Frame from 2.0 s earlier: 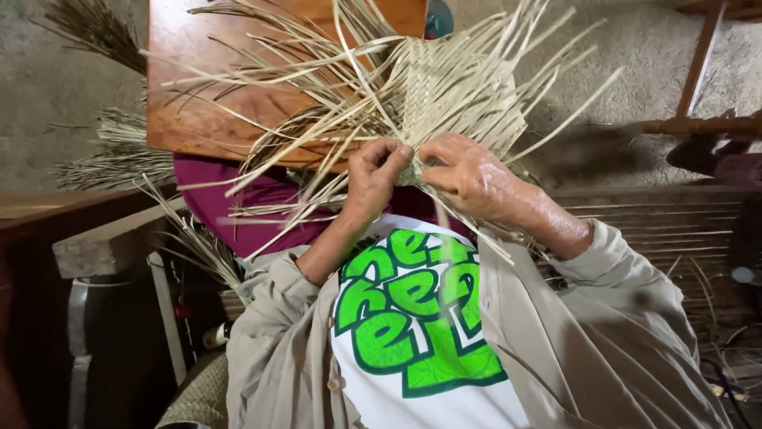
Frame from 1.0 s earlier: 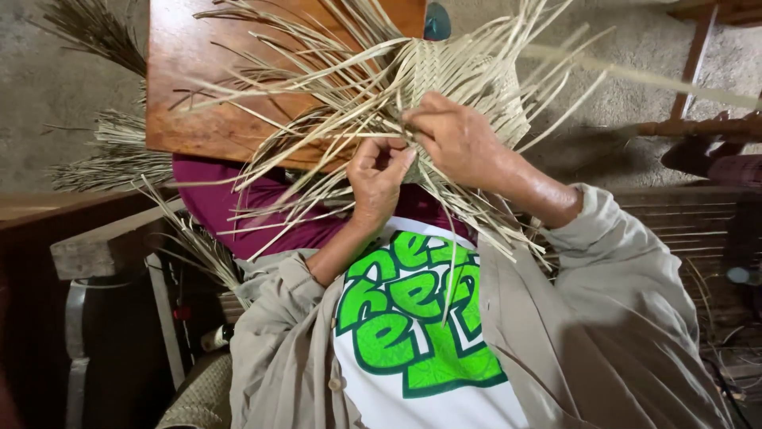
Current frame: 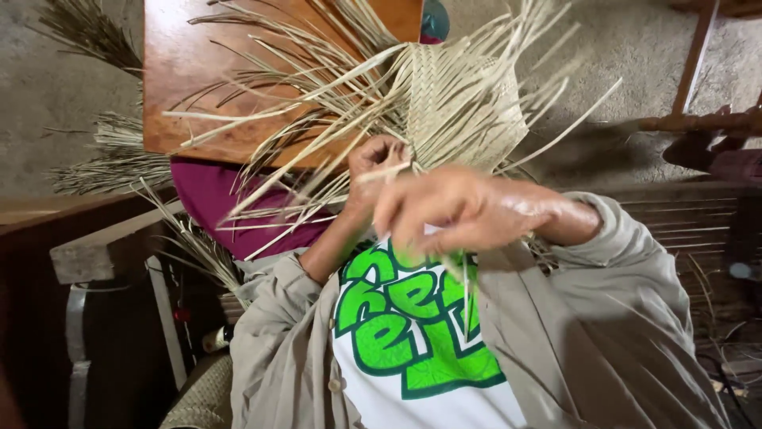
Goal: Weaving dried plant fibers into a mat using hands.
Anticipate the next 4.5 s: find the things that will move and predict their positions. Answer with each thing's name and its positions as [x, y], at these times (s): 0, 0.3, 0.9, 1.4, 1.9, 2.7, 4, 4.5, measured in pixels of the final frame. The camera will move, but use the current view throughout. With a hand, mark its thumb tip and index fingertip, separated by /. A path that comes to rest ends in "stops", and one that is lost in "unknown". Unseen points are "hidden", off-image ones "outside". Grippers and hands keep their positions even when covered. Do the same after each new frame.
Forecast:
left hand: [407, 150]/[410, 150] [411, 155]/[405, 152] [402, 152]/[402, 157] [387, 191]/[390, 181] [277, 215]/[254, 183] [405, 168]/[407, 175] [419, 166]/[409, 165] [420, 162]/[413, 157]
right hand: [411, 254]/[403, 263] [424, 133]/[430, 69] [428, 134]/[418, 103] [422, 144]/[412, 120] [421, 141]/[414, 120] [403, 186]/[427, 179] [398, 149]/[399, 146] [424, 152]/[440, 152]

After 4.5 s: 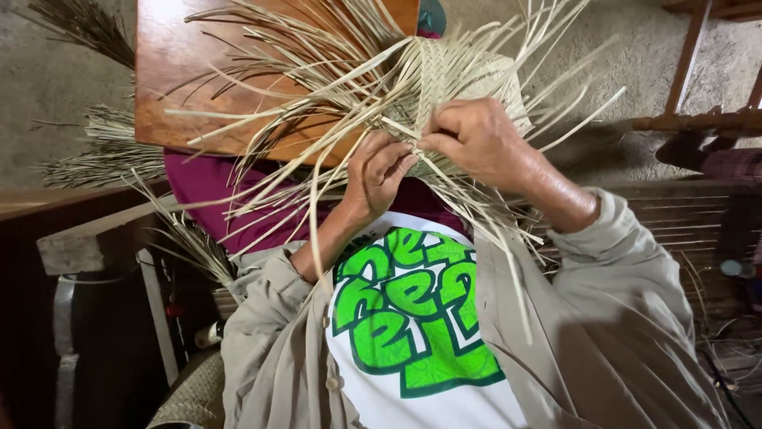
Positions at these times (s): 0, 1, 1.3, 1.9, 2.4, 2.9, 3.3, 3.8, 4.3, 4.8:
partly woven straw mat with loose strands: [445, 98] [450, 99] [451, 98] [448, 97] [448, 94] [451, 97] [456, 98] [453, 95] [456, 99] [461, 98]
left hand: [417, 155]/[409, 150] [415, 150]/[417, 145] [416, 150]/[418, 148] [408, 148]/[412, 148] [412, 147]/[409, 143] [412, 145]/[413, 144] stops
right hand: [421, 145]/[436, 145] [425, 148]/[428, 147] [423, 138]/[434, 138] [459, 71]/[464, 65] [412, 135]/[409, 135] [433, 167]/[439, 166] [420, 149]/[412, 135] [418, 151]/[410, 130] [418, 151]/[410, 138] [414, 139]/[415, 135]

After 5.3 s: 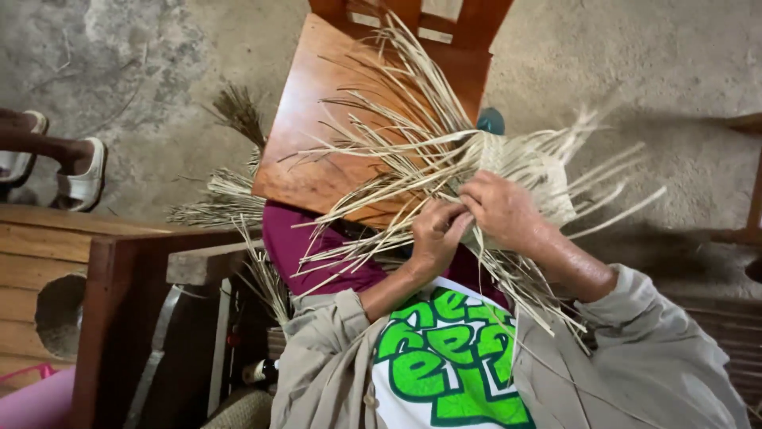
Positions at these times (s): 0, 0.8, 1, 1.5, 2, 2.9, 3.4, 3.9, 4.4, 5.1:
left hand: [471, 213]/[467, 208] [465, 213]/[461, 206] [445, 210]/[445, 202] [455, 219]/[453, 215] [455, 227]/[453, 223] [461, 227]/[466, 218] [471, 221]/[469, 213] [472, 223]/[472, 216] [473, 221]/[471, 215] [468, 214]/[471, 215]
right hand: [459, 200]/[463, 197] [421, 280]/[402, 267] [470, 201]/[468, 169] [481, 204]/[476, 187] [476, 202]/[470, 195] [464, 225]/[471, 227] [458, 209]/[459, 210] [471, 206]/[477, 205] [488, 215]/[494, 218] [471, 215]/[467, 212]

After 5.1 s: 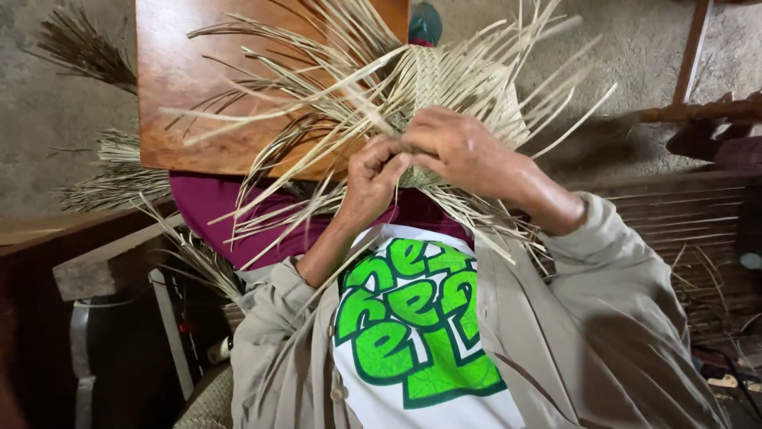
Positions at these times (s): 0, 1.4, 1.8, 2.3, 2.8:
partly woven straw mat with loose strands: [445, 105] [440, 97] [432, 103] [435, 109] [420, 100]
left hand: [410, 153]/[413, 154] [403, 150]/[397, 145] [405, 133]/[405, 135] outside/[54, 17] outside
right hand: [413, 155]/[408, 153] [394, 145]/[399, 135] [392, 126]/[398, 133] [399, 120]/[394, 108] [388, 134]/[379, 126]

